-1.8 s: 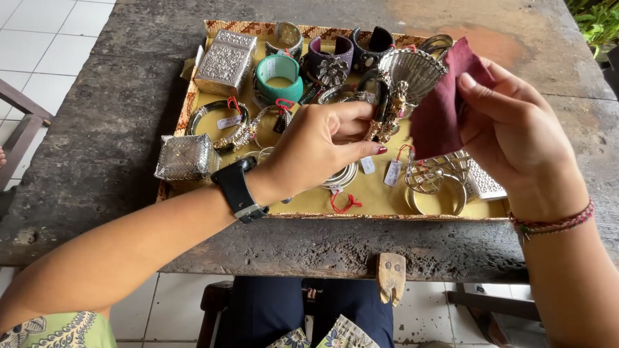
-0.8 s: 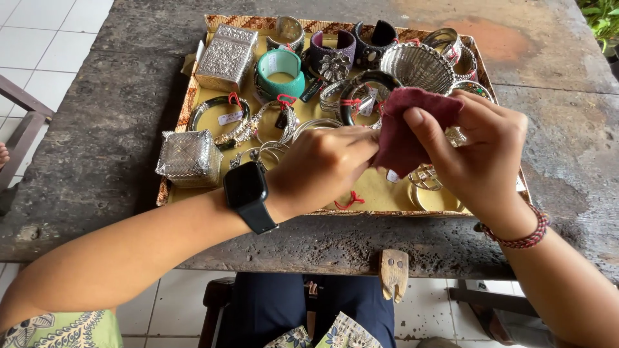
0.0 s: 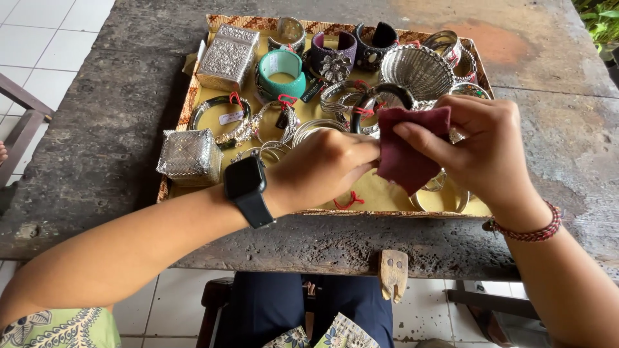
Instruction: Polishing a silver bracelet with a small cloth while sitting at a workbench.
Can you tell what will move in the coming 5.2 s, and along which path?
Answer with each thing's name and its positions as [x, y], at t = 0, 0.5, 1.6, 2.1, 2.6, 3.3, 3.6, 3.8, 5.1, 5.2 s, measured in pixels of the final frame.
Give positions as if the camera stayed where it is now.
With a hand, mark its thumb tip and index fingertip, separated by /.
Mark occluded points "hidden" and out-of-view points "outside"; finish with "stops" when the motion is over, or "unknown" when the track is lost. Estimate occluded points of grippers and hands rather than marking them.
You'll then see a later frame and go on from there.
black bangle with ornate silver and gold ornament: [383, 112] [401, 124] [398, 125] [395, 89] [373, 91] [375, 97] [376, 101] [373, 94] [396, 123] [384, 125]
small maroon polishing cloth: [411, 147] [431, 144] [431, 139] [496, 80] [422, 134] [425, 143] [430, 141] [443, 108] [420, 134] [430, 119]
left hand: [373, 159]/[361, 170] [391, 175]/[413, 136] [389, 171]/[407, 134] [386, 145]/[393, 105] [366, 129]/[392, 117] [377, 132]/[390, 121] [375, 133]/[390, 124] [369, 137]/[388, 120] [386, 133]/[395, 104] [381, 121]/[394, 121]
right hand: [401, 128]/[433, 144] [435, 124]/[422, 121] [428, 122]/[413, 118] [494, 88]/[493, 65] [428, 124]/[426, 121] [423, 119]/[428, 132] [429, 113]/[428, 130] [466, 87]/[451, 90] [446, 104]/[434, 99] [446, 94]/[442, 80]

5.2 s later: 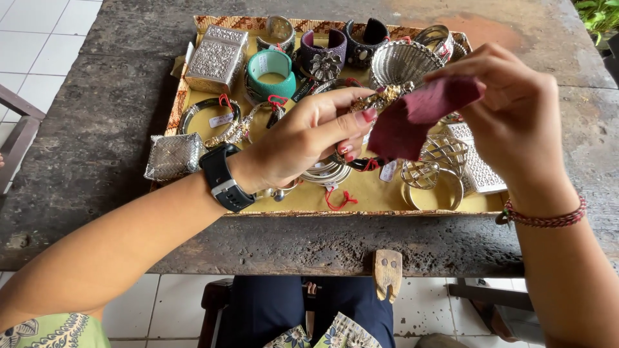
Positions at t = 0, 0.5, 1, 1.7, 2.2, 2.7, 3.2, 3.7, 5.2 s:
black bangle with ornate silver and gold ornament: [372, 124] [367, 138] [371, 136] [376, 119] [380, 122] [378, 127] [380, 129] [388, 129] [392, 130]
small maroon polishing cloth: [421, 116] [411, 136] [412, 136] [438, 125] [419, 125] [416, 131] [402, 137] [404, 140] [415, 155]
left hand: [370, 119]/[383, 119] [359, 107]/[359, 124] [368, 118]/[382, 134] [361, 114]/[365, 85] [367, 124]/[376, 88] [370, 135]/[383, 97] [370, 143]/[382, 102] [365, 145]/[389, 107] [374, 157]/[385, 136]
right hand: [436, 90]/[432, 76] [417, 122]/[415, 109] [400, 121]/[399, 103] [424, 107]/[448, 94] [411, 115]/[433, 83] [417, 130]/[408, 101] [400, 140]/[409, 112] [399, 146]/[408, 109] [409, 149]/[405, 140]

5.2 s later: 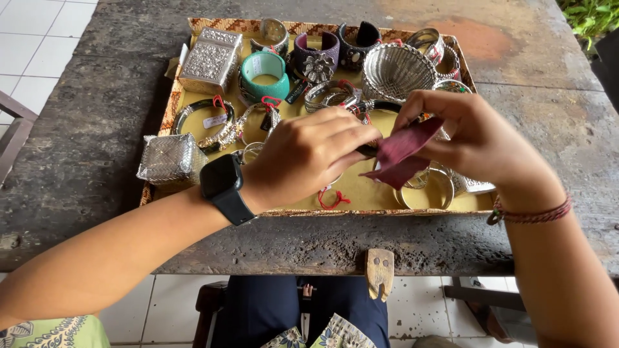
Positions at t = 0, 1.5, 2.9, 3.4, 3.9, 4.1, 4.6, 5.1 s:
black bangle with ornate silver and gold ornament: [382, 129] [382, 88] [376, 91] [383, 98] [378, 91] [378, 88] [377, 83] [385, 99]
small maroon polishing cloth: [404, 153] [419, 112] [410, 105] [412, 111] [418, 104] [415, 109] [430, 102] [426, 108]
left hand: [365, 155]/[375, 134] [347, 103]/[361, 80] [340, 97]/[353, 68] [349, 109]/[351, 72] [345, 100]/[352, 70] [342, 98]/[354, 74] [340, 95]/[352, 68] [350, 111]/[353, 71]
right hand: [399, 147]/[394, 138] [421, 93]/[436, 82] [421, 100]/[411, 93] [427, 99]/[412, 92] [428, 89]/[436, 55] [435, 85]/[440, 77] [446, 83]/[440, 71] [431, 98]/[425, 108]

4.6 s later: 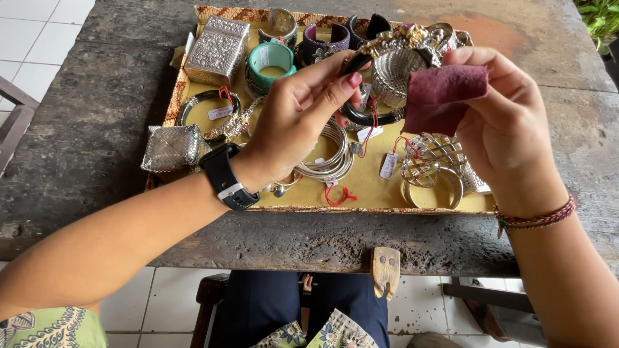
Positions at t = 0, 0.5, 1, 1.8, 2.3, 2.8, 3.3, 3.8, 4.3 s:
black bangle with ornate silver and gold ornament: [389, 77] [396, 94] [396, 94] [393, 91] [395, 99] [397, 104] [397, 100] [388, 89] [396, 103]
small maroon polishing cloth: [442, 98] [437, 104] [441, 104] [435, 102] [439, 104] [440, 106] [439, 104] [430, 107] [435, 104]
left hand: [350, 89]/[362, 61] [360, 106]/[364, 64] [363, 108]/[365, 67] [359, 100]/[370, 69] [362, 103]/[372, 71] [366, 104]/[380, 83] [363, 105]/[375, 81] [355, 94]/[367, 82] [364, 103]/[377, 81]
right hand: [460, 78]/[454, 66] [444, 94]/[437, 104] [447, 99]/[445, 113] [438, 88]/[429, 96] [434, 93]/[430, 101] [438, 94]/[433, 103] [435, 95]/[427, 96] [427, 98]/[413, 89] [442, 100]/[434, 94]

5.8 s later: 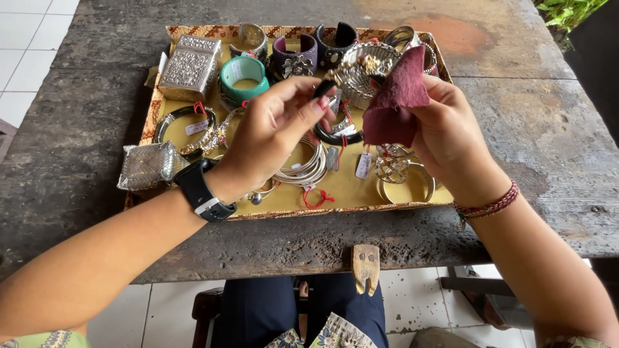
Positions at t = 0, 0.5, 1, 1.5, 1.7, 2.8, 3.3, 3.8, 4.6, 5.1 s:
black bangle with ornate silver and gold ornament: [353, 100] [350, 110] [343, 112] [340, 114] [341, 118] [346, 119] [348, 119] [343, 124] [340, 132] [338, 123]
small maroon polishing cloth: [397, 102] [399, 103] [394, 111] [388, 113] [382, 123] [377, 127] [388, 112] [396, 121] [388, 128] [383, 120]
left hand: [323, 109]/[332, 96] [331, 112]/[344, 112] [318, 102]/[325, 107] [320, 105]/[325, 115] [325, 108]/[325, 120] [331, 120]/[326, 131] [335, 128]/[348, 114] [348, 144]/[353, 126] [350, 143]/[353, 127] [347, 135]/[347, 122]
right hand: [392, 103]/[394, 100] [390, 107]/[378, 104] [390, 110]/[376, 113] [379, 115]/[362, 113] [380, 113]/[375, 123] [391, 110]/[371, 102] [394, 101]/[373, 94] [380, 119]/[373, 120] [374, 128]/[366, 129] [378, 117]/[369, 116]

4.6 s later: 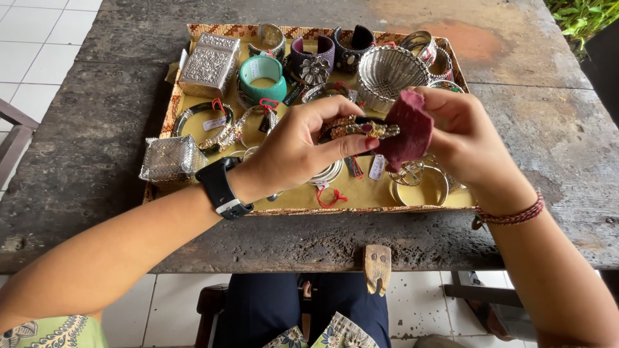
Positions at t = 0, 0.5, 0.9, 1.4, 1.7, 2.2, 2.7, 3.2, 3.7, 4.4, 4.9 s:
black bangle with ornate silver and gold ornament: [360, 132] [358, 124] [323, 79] [336, 67] [334, 78] [332, 79] [333, 85] [336, 87] [338, 96] [337, 99] [350, 108]
small maroon polishing cloth: [406, 130] [401, 123] [426, 85] [379, 94] [382, 88] [390, 88] [409, 72] [376, 103] [373, 102] [369, 104] [378, 109]
left hand: [370, 144]/[372, 128] [367, 136]/[366, 124] [333, 87]/[322, 65] [338, 100]/[330, 76] [342, 115]/[331, 93] [341, 130]/[346, 92] [331, 127]/[351, 104] [334, 126]/[353, 114] [341, 140]/[337, 138] [341, 143]/[344, 143] [355, 158]/[360, 142]
right hand: [393, 130]/[384, 131] [397, 120]/[386, 118] [441, 62]/[419, 62] [375, 70]/[362, 73] [383, 71]/[368, 74] [386, 82]/[380, 74] [410, 60]/[409, 58] [361, 103]/[373, 101] [373, 99]/[373, 114] [364, 102]/[361, 110] [380, 104]/[382, 118]

